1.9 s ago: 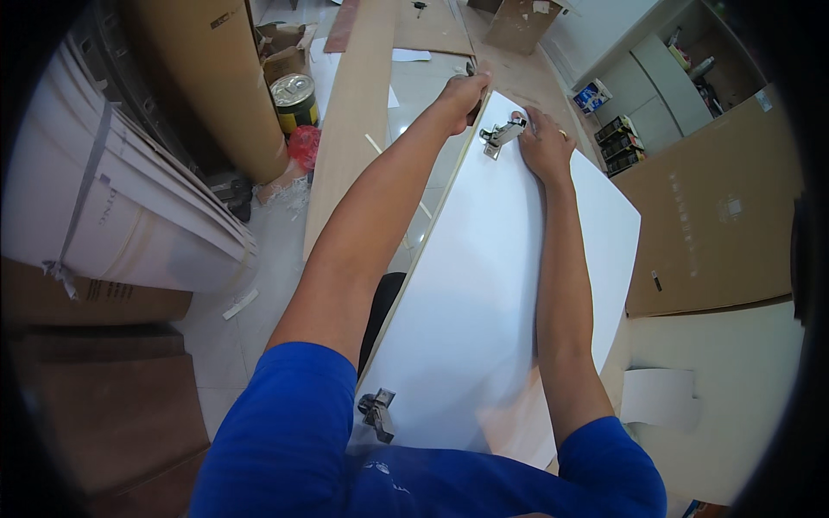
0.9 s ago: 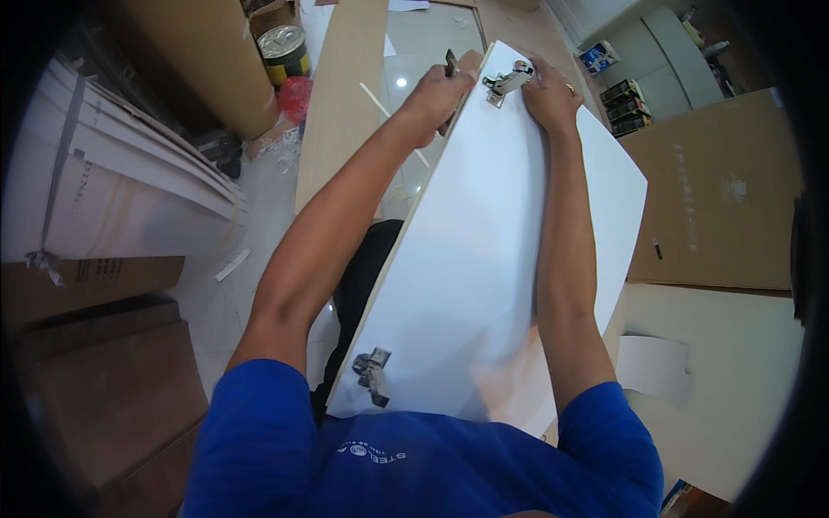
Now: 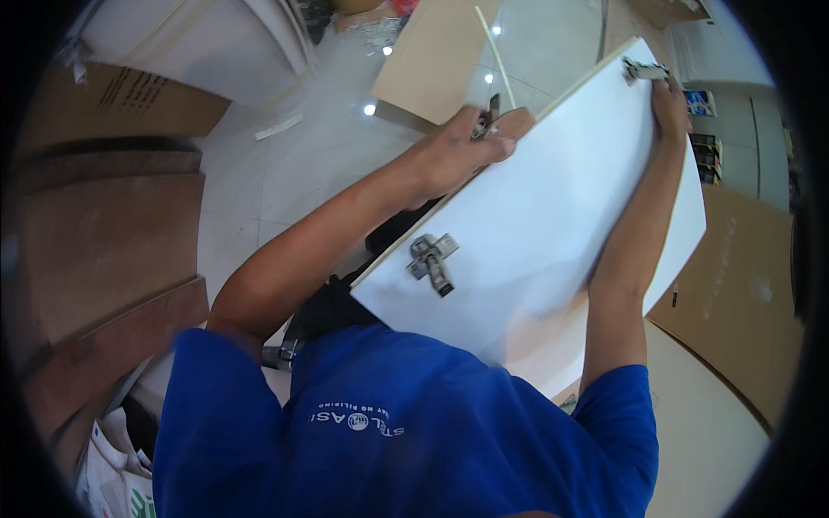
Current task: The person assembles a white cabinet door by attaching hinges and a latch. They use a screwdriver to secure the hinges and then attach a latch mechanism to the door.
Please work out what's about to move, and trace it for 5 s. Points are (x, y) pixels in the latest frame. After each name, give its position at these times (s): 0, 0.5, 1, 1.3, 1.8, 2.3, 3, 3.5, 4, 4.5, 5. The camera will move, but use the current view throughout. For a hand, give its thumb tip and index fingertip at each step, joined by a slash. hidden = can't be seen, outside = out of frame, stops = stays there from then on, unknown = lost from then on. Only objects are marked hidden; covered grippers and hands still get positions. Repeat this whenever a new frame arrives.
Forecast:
white cabinet door with hinges: (547, 218) (565, 219) (574, 232) (573, 229) (569, 233) (581, 192) (581, 192) (581, 192) (570, 190) stops
small wooden hand plane: (495, 136) (573, 69) (545, 98) (472, 159) (338, 193) (449, 81) (361, 88) (384, 97) (607, 23) (621, 22) (620, 17)
tangle of white shavings: hidden hidden (532, 95) (454, 160) (454, 122) (454, 78) hidden hidden hidden hidden hidden
left hand: (513, 140)/(492, 128) (593, 63)/(579, 69) (559, 104)/(542, 109) (481, 167)/(470, 157) (325, 185)/(362, 173) (462, 110)/outside (342, 80)/(369, 78) (364, 79)/(408, 89) (624, 14)/(613, 30) (647, 16)/(630, 26) (644, 8)/(629, 22)
right hand: (654, 69)/(665, 70) (658, 79)/(667, 76) (662, 75)/(666, 70) (663, 71)/(668, 72) (668, 74)/(679, 73) (469, 104)/(458, 56) (435, 98)/(418, 83) (630, 51)/(628, 39) (649, 70)/(667, 73) (646, 70)/(664, 71) unknown

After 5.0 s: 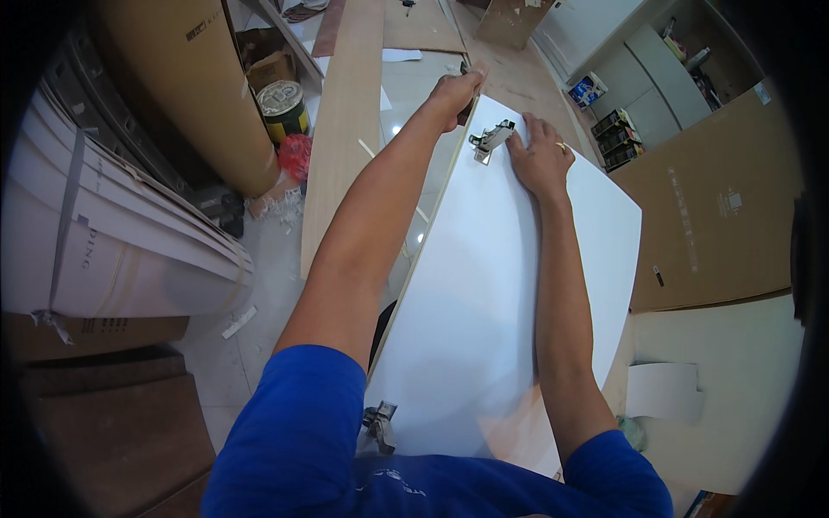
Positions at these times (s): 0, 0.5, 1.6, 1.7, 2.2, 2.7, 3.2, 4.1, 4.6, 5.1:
white cabinet door with hinges: (500, 287) (498, 288) (488, 295) (488, 294) (495, 298) (503, 309) (517, 321) (492, 297) stops
small wooden hand plane: (469, 93) (462, 99) (431, 188) (430, 195) (403, 260) (370, 342) (344, 422) (452, 115) (463, 105) (463, 99)
tangle of white shavings: hidden hidden hidden (421, 190) (389, 264) (356, 349) (329, 429) hidden hidden hidden
left hand: (483, 69)/(480, 90) (478, 80)/(474, 98) (443, 177)/(445, 196) (442, 189)/(443, 206) (411, 264)/(413, 276) (378, 349)/(377, 347) (349, 432)/(350, 417) (457, 96)/(461, 114) (477, 87)/(476, 101) (477, 80)/(473, 97)

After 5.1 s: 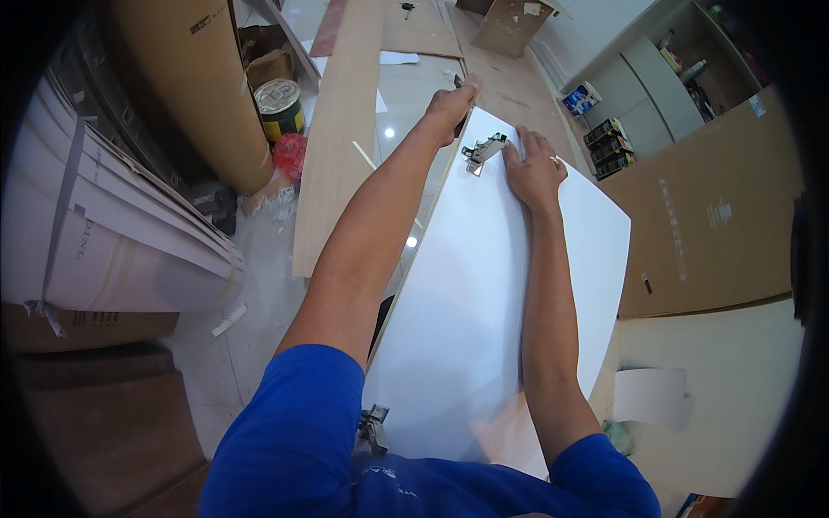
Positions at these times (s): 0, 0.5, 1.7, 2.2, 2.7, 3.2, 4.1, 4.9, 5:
white cabinet door with hinges: (484, 293) (484, 295) (486, 288) (488, 291) (495, 294) (503, 300) (518, 309) (487, 308) (487, 308)
small wooden hand plane: (464, 104) (461, 108) (431, 183) (412, 227) (386, 293) (365, 343) (334, 440) (304, 336) (308, 335)
tangle of white shavings: hidden hidden (420, 182) (400, 231) (372, 297) (351, 351) (318, 446) (297, 340) (303, 337)
left hand: (478, 86)/(473, 103) (475, 94)/(470, 111) (442, 175)/(440, 196) (424, 227)/(421, 243) (397, 295)/(400, 306) (374, 353)/(375, 356) (336, 449)/(343, 446) (316, 360)/(246, 283) (323, 355)/(246, 283)
right hand: (507, 144)/(522, 129) (504, 145)/(519, 130) (505, 143)/(519, 126) (506, 142)/(519, 124) (509, 136)/(519, 119) (507, 131)/(517, 114) (519, 127)/(524, 115) (313, 355)/(270, 302) (312, 346)/(278, 310)

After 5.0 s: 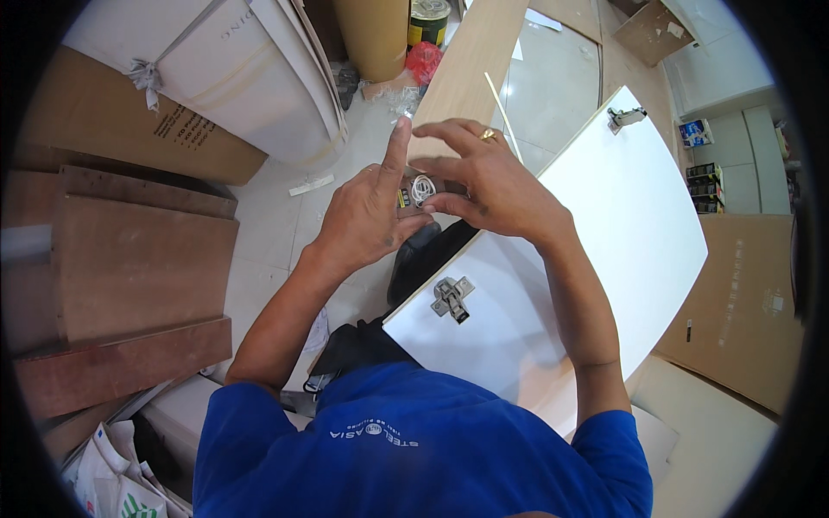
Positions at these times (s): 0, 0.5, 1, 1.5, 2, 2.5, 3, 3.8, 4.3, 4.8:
small wooden hand plane: (427, 190) (415, 180) (352, 217) (321, 285) (370, 216) (556, 99) (609, 80) (609, 81) (601, 85) (587, 99)
tangle of white shavings: (422, 190) (513, 120) hidden hidden hidden hidden hidden hidden hidden hidden
left hand: (426, 221)/(396, 117) (409, 210)/(379, 121) (357, 228)/(328, 165) (320, 271)/(328, 279) (372, 206)/(380, 216) (560, 86)/(563, 107) (625, 68)/(618, 79) (625, 74)/(618, 84) (614, 78)/(611, 90) (599, 93)/(595, 108)
right hand: (430, 199)/(414, 154) (504, 100)/(492, 105) (494, 120)/(487, 110) (692, 145)/(693, 142) (665, 146)/(673, 136) (641, 140)/(662, 137) (641, 124)/(655, 131) (639, 122)/(653, 127) stops

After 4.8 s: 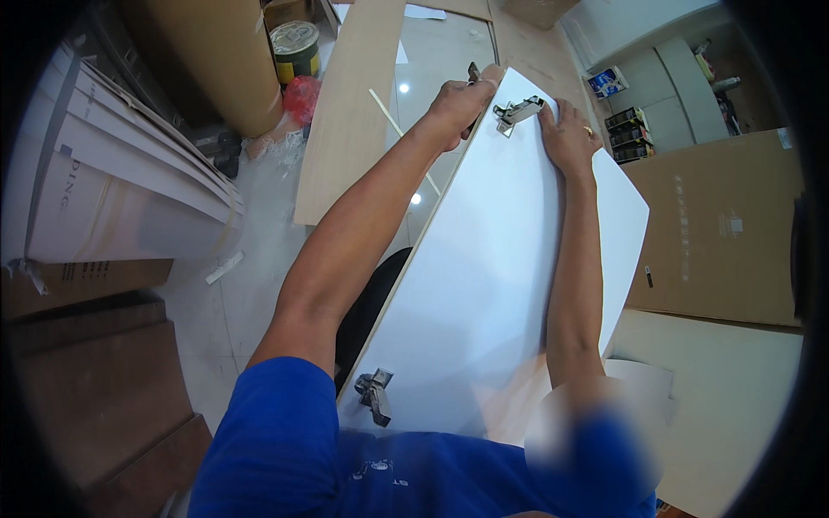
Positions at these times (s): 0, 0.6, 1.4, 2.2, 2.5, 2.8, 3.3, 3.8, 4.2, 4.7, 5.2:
white cabinet door with hinges: (500, 259) (489, 263) (493, 269) (495, 283) (502, 285) (500, 292) (503, 296) (475, 299) stops
small wooden hand plane: (479, 97) (462, 140) (432, 195) (382, 283) (366, 323) (346, 364) (323, 402) (274, 285) (332, 242) (323, 234) (284, 321)
tangle of white shavings: hidden hidden (413, 195) (358, 286) (341, 327) (322, 367) (306, 407) (263, 291) (319, 253) (374, 160) hidden
left hand: (492, 86)/(490, 104) (475, 131)/(469, 151) (441, 193)/(446, 207) (390, 289)/(396, 287) (366, 336)/(368, 323) (349, 375)/(354, 359) (322, 418)/(323, 410) (284, 308)/(242, 262) (341, 269)/(276, 180) (332, 262)/(275, 188) (295, 336)/(256, 305)
right hand: (543, 109)/(560, 101) (544, 105)/(562, 104) (545, 101)/(561, 99) (547, 99)/(561, 95) (553, 98)/(562, 94) (552, 96)/(564, 93) (561, 99)/(575, 96) (611, 93)/(623, 85) (350, 272)/(309, 200) (372, 178)/(376, 180) (382, 162)/(379, 151)

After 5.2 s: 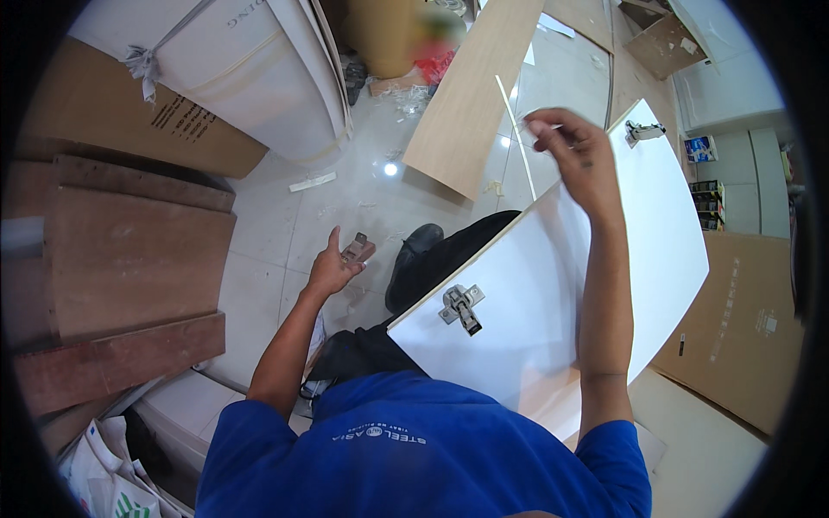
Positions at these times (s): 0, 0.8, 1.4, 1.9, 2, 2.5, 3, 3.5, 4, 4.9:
white cabinet door with hinges: (570, 269) (570, 269) (569, 281) (567, 275) (567, 271) (598, 257) (599, 248) (600, 244) (601, 245) (591, 246)
small wooden hand plane: (356, 251) (362, 260) (388, 244) (401, 278) (403, 276) (556, 106) (625, 97) (628, 100) (629, 98) (610, 115)
left hand: (362, 268)/(334, 227) (363, 254)/(367, 264) (388, 242)/(403, 241) (402, 290)/(421, 259) (403, 285)/(423, 259) (562, 93)/(569, 103) (639, 84)/(634, 94) (644, 90)/(637, 97) (642, 94)/(635, 99) (624, 109)/(615, 117)
right hand: (533, 127)/(530, 119) (708, 187)/(710, 187) (692, 193)/(701, 192) (688, 198)/(688, 203) (687, 197)/(686, 202) (670, 146)/(670, 140) (654, 126)/(652, 130) (653, 126)/(651, 129) stops

